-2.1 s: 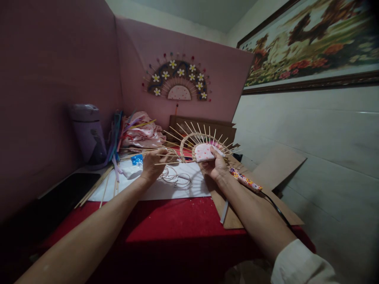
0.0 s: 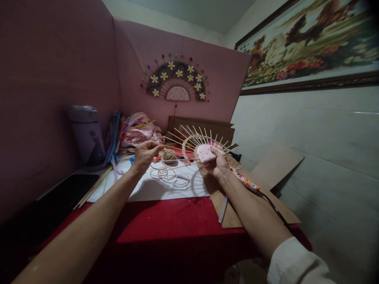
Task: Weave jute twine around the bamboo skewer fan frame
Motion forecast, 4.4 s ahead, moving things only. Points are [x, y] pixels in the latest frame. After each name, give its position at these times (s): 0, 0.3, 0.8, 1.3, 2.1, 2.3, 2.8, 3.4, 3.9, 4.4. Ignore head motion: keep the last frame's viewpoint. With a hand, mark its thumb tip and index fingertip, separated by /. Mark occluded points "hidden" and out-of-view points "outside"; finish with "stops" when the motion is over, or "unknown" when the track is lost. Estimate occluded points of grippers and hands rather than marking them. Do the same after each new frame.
bamboo skewer fan frame with pink base: [203, 148] [203, 147] [199, 150] [199, 152] [196, 155] [198, 153] [200, 153] [196, 155] [193, 159] [194, 159]
left hand: [165, 146]/[161, 149] [168, 150]/[166, 151] [169, 153]/[167, 154] [156, 146]/[157, 146] [162, 148]/[162, 149] [158, 146]/[158, 149] [149, 142]/[148, 145] [162, 150]/[161, 153] [165, 151]/[164, 154] [155, 146]/[155, 149]
right hand: [209, 148]/[206, 148] [210, 147]/[207, 147] [206, 149]/[203, 147] [205, 149]/[205, 150] [203, 151]/[208, 147] [204, 149]/[207, 146] [206, 150]/[205, 150] [204, 150]/[209, 147] [202, 153]/[207, 147] [202, 153]/[209, 147]

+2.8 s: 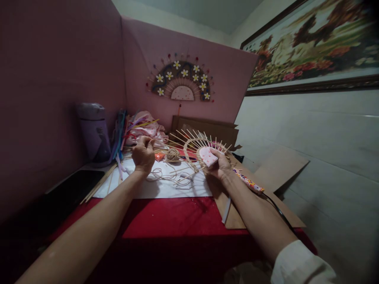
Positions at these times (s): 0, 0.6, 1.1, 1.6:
bamboo skewer fan frame with pink base: [203, 152] [200, 155] [197, 158] [198, 158]
left hand: [154, 140]/[153, 143] [166, 149]/[165, 151] [169, 150]/[168, 152] [159, 145]/[159, 147]

